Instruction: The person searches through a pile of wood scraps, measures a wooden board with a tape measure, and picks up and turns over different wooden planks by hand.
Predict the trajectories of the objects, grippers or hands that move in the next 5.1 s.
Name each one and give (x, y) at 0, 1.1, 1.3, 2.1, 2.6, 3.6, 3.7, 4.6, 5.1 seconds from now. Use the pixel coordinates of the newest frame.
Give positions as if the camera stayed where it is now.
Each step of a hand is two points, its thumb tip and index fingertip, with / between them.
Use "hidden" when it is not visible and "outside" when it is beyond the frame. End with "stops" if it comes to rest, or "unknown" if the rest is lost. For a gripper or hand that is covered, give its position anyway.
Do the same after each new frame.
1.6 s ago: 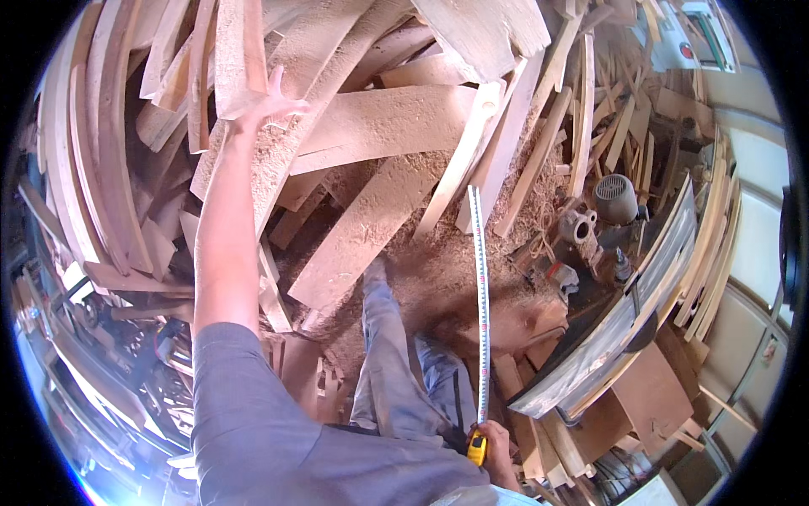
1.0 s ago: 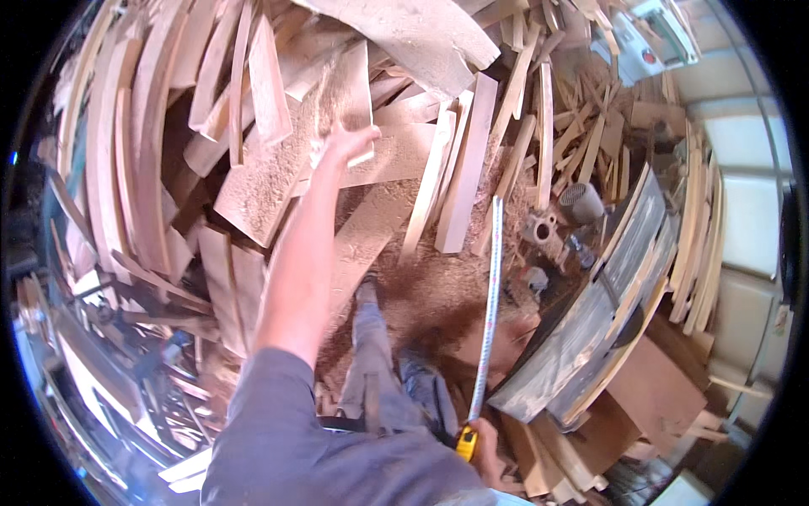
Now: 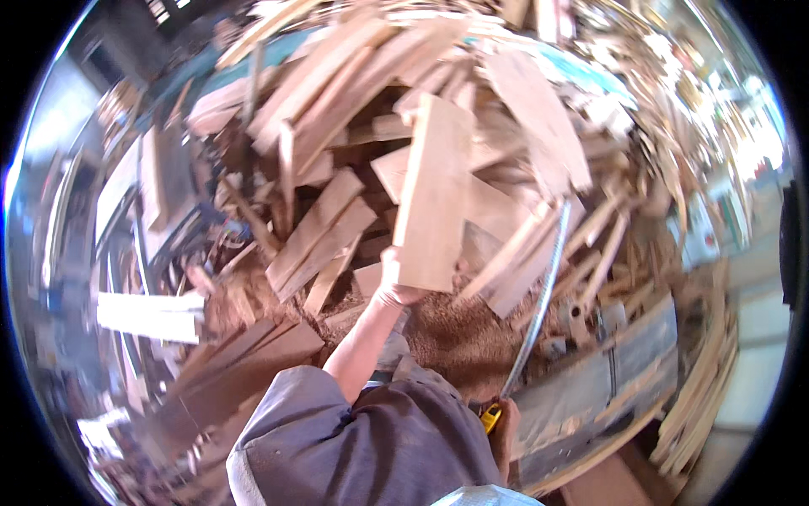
yellow tape measure: (489, 416) (458, 381) (462, 401) (472, 405) (477, 408) (494, 391) (493, 392) (478, 393) (478, 400)
long wide wooden board: (402, 171) (402, 171) (402, 171) (402, 171) (452, 169) (520, 227) stops
narrow thick wooden plank: hidden hidden hidden hidden hidden (492, 182) (492, 182) (487, 200) (509, 210)
left hand: (410, 240)/(451, 232) (353, 210)/(351, 213) (427, 309)/(422, 306) (416, 260)/(405, 260) (389, 195)/(378, 203) (474, 320)/(469, 317) (464, 294)/(456, 296) (459, 219)/(431, 211) (491, 251)/(469, 239)
right hand: (493, 403)/(493, 402) (476, 366)/(468, 366) (485, 385)/(478, 385) (490, 388)/(483, 392) (489, 391)/(483, 394) (509, 375)/(503, 376) (509, 376)/(503, 377) (494, 378)/(486, 381) (498, 386)/(489, 386)

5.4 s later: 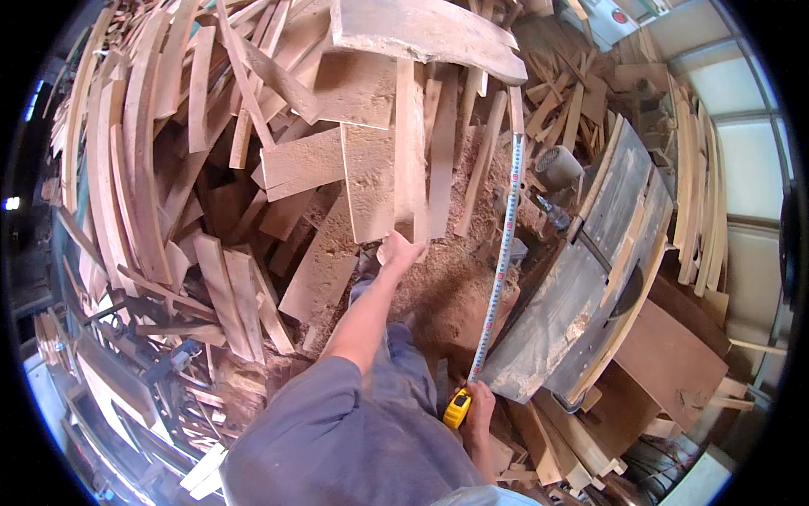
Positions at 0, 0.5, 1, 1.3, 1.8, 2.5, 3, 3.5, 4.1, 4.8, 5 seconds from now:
yellow tape measure: (458, 407) (452, 418) (440, 403) (432, 393) (404, 395) (412, 384) (420, 383) (425, 381) (441, 399) (464, 395) (455, 385)
narrow thick wooden plank: (410, 145) (425, 85) stops
wide grayish rough-edged slab: (427, 33) (427, 33) (427, 33) (427, 33) (429, 65) (465, 128) stops
short wide wooden board: (354, 89) (354, 89) (354, 89) (354, 89) (354, 89) (354, 89) (354, 89) (397, 36) (365, 142) (254, 472) (172, 483)
left hand: (420, 246)/(394, 238) (440, 304)/(433, 300) (360, 220)/(347, 220) (373, 146)/(352, 144) (371, 85)/(365, 92) (437, 228)/(434, 228) (349, 141)/(331, 140) (366, 138)/(361, 143) (332, 218)/(327, 216) (331, 333)/(337, 331) (235, 355)/(237, 344)
right hand: (471, 382)/(465, 385) (464, 394)/(457, 396) (450, 377)/(443, 380) (442, 366)/(435, 368) (418, 371)/(410, 375) (426, 359)/(418, 363) (435, 359)/(426, 362) (439, 356)/(431, 360) (454, 373)/(447, 377) (466, 376)/(460, 375) (458, 367)/(453, 366)

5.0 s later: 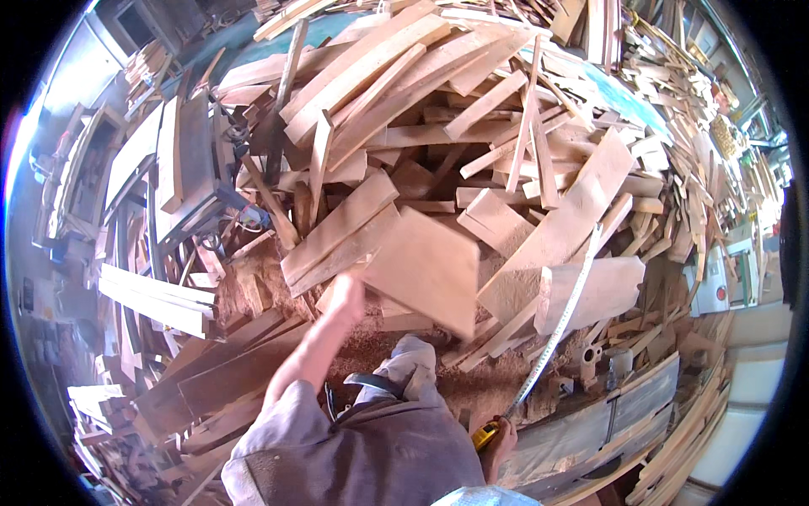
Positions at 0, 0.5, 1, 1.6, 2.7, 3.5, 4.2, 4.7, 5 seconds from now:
yellow tape measure: (485, 434) (490, 410) (491, 443) (470, 456) (508, 418) (471, 433) (448, 470) (451, 489) (454, 490)
long wide wooden board: (562, 228) (562, 228) (562, 228) (562, 228) (562, 228) (528, 254) (560, 242) (538, 310) (528, 329)
left hand: (369, 269)/(377, 264) (376, 137)/(382, 144) (455, 322)/(450, 317) (396, 352)/(393, 352) (464, 289)/(458, 283) (489, 293)/(483, 285) (485, 297)/(474, 287) (497, 361)/(484, 357) (478, 384)/(473, 381)
right hand: (502, 421)/(496, 418) (508, 392)/(501, 391) (511, 430)/(503, 428) (494, 446)/(486, 443) (526, 405)/(519, 407) (483, 428)/(475, 428) (470, 464)/(463, 465) (476, 480)/(469, 478) (481, 481)/(476, 477)

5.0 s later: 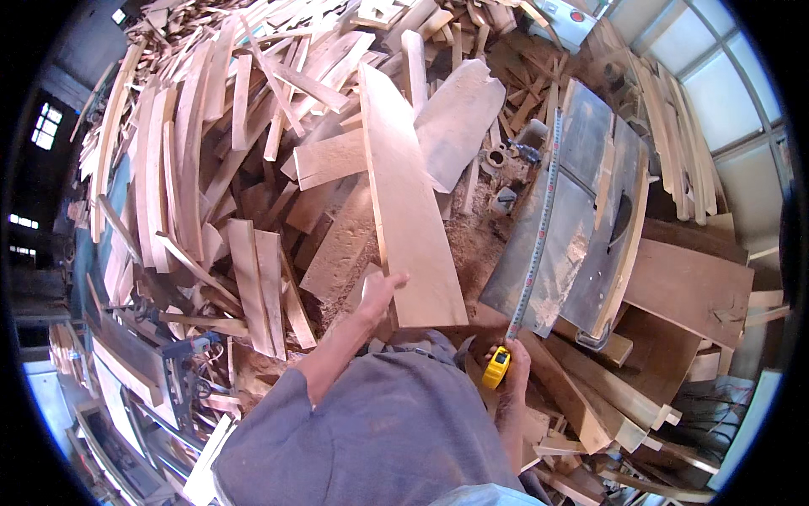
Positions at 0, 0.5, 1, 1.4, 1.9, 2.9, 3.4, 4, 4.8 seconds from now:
yellow tape measure: (497, 367) (455, 343) (442, 323) (471, 350) (477, 357) (448, 404) (451, 399) (466, 399) (482, 390)
long wide wooden board: (407, 196) (393, 204) (392, 200) (395, 195) (395, 203) (397, 230) (400, 223) (404, 216) (402, 211)
left hand: (406, 274)/(406, 275) (388, 286)/(388, 288) (382, 271)/(361, 252) (409, 217)/(413, 232) (390, 236)/(370, 224) (389, 301)/(394, 301) stops
right hand: (509, 337)/(503, 339) (465, 312)/(455, 316) (446, 292)/(438, 298) (460, 321)/(452, 329) (477, 331)/(470, 339) (450, 378)/(441, 382) (451, 373)/(443, 379) (463, 371)/(458, 373) (474, 362)/(471, 358)

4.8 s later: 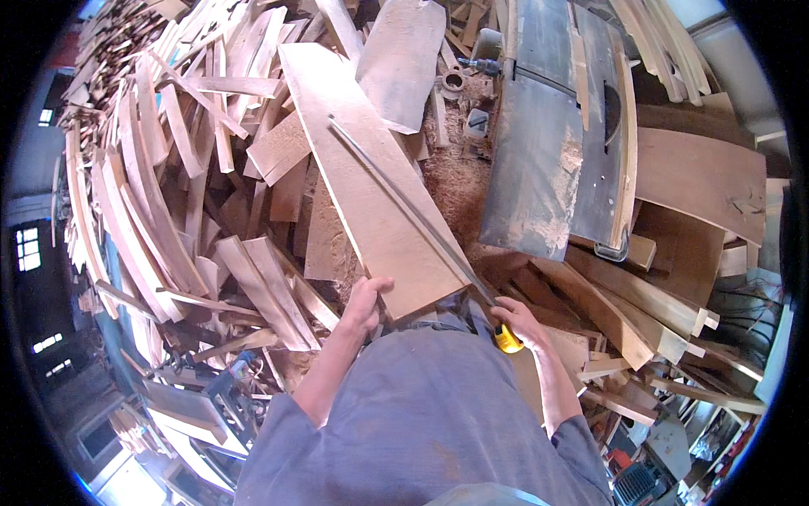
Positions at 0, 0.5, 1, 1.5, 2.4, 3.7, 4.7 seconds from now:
yellow tape measure: (508, 338) (506, 323) (504, 278) (520, 213) hidden (522, 225) (522, 225)
long wide wooden board: (367, 177) (372, 177) (378, 181) (380, 175) (372, 146) (357, 157) (362, 180)
left hand: (390, 280)/(394, 272) (389, 282)/(389, 273) (386, 277)/(385, 269) (401, 265)/(402, 255) (435, 237)/(429, 222) (397, 272)/(404, 267) (351, 282)/(365, 290)
right hand: (493, 310)/(489, 304) (492, 292)/(487, 287) (502, 245)/(498, 244) (517, 216)/(523, 196) (469, 238)/(480, 220) (467, 237)/(465, 236) (446, 268)/(441, 269)

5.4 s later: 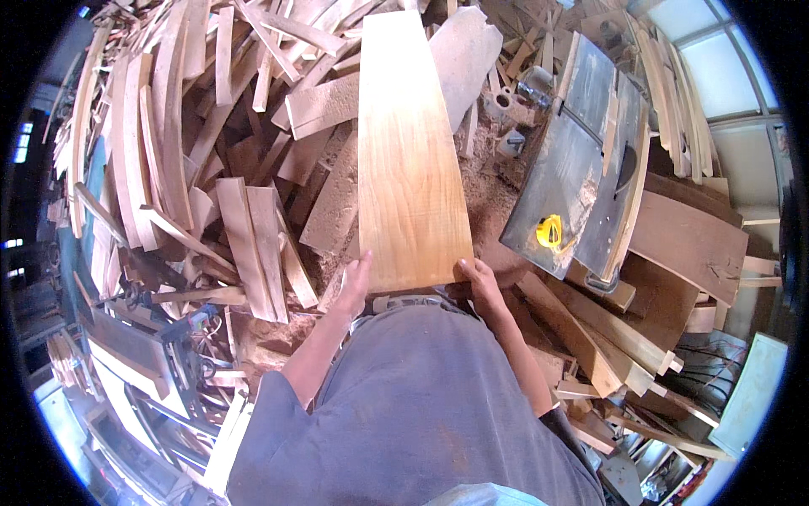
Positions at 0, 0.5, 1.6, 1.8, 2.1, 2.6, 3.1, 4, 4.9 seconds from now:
left hand: (367, 252)/(373, 254) (387, 260)/(386, 258) stops

